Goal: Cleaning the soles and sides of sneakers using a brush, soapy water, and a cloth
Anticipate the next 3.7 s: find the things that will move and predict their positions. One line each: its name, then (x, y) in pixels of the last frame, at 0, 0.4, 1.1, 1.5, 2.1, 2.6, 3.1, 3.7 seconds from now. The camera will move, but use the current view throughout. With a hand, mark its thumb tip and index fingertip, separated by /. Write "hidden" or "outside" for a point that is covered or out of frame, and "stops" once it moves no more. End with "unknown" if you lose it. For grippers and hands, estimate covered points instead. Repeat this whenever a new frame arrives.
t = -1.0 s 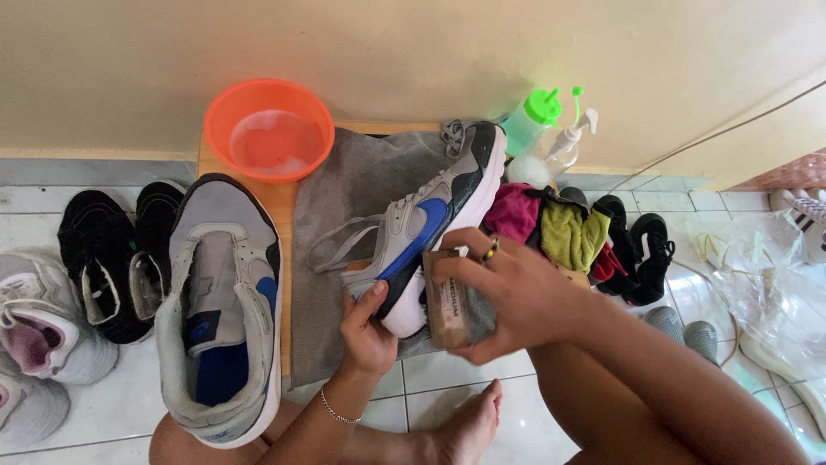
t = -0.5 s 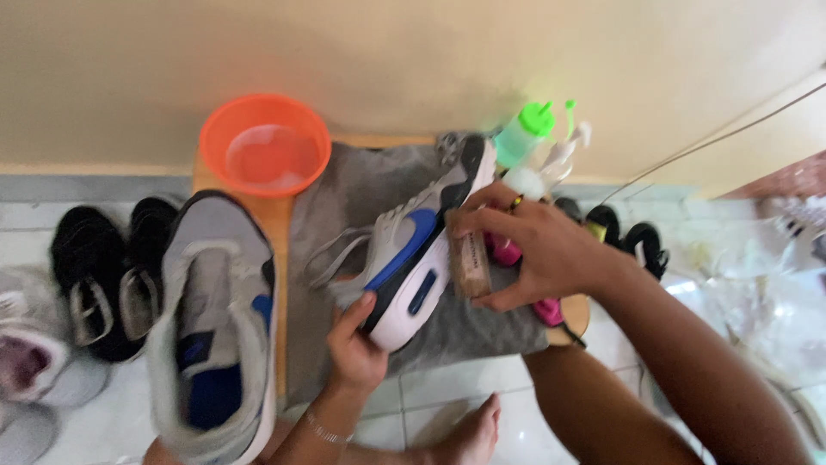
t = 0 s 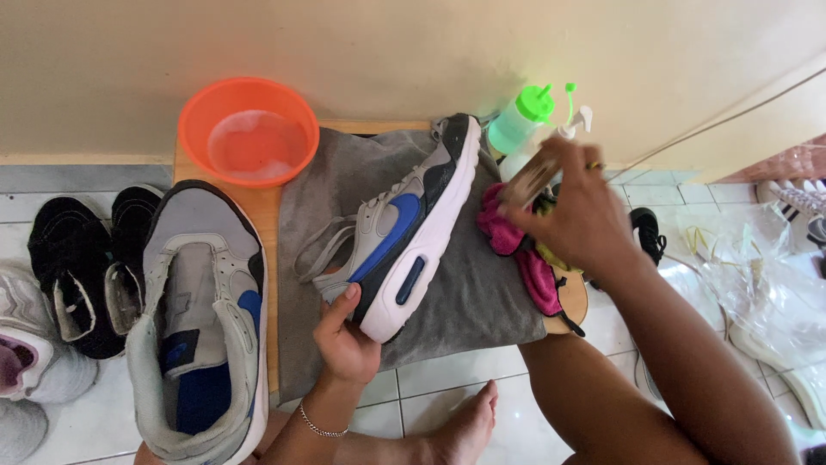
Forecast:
grey and blue sneaker with laces: (407, 230) (414, 234) (413, 235) (415, 245) (408, 252) (408, 223) (396, 229) (381, 198)
wooden shoe brush: (529, 181) (472, 246) stops
yellow-green cloth: (550, 248) (549, 226) (598, 216) (490, 125) (456, 172) (371, 375) (422, 267) (541, 240)
left hand: (354, 290)/(345, 265) (357, 285)/(350, 263) (359, 287)/(351, 265) (366, 296)/(354, 267) (366, 292)/(359, 272) (359, 288)/(349, 275) (359, 293)/(342, 269) (411, 348)/(360, 338)
right hand: (501, 215)/(540, 150) (520, 250)/(551, 192) (605, 211)/(613, 190) (490, 120)/(500, 97) (447, 217)/(465, 194) (388, 425)/(377, 382) (435, 316)/(415, 273) (534, 259)/(553, 229)

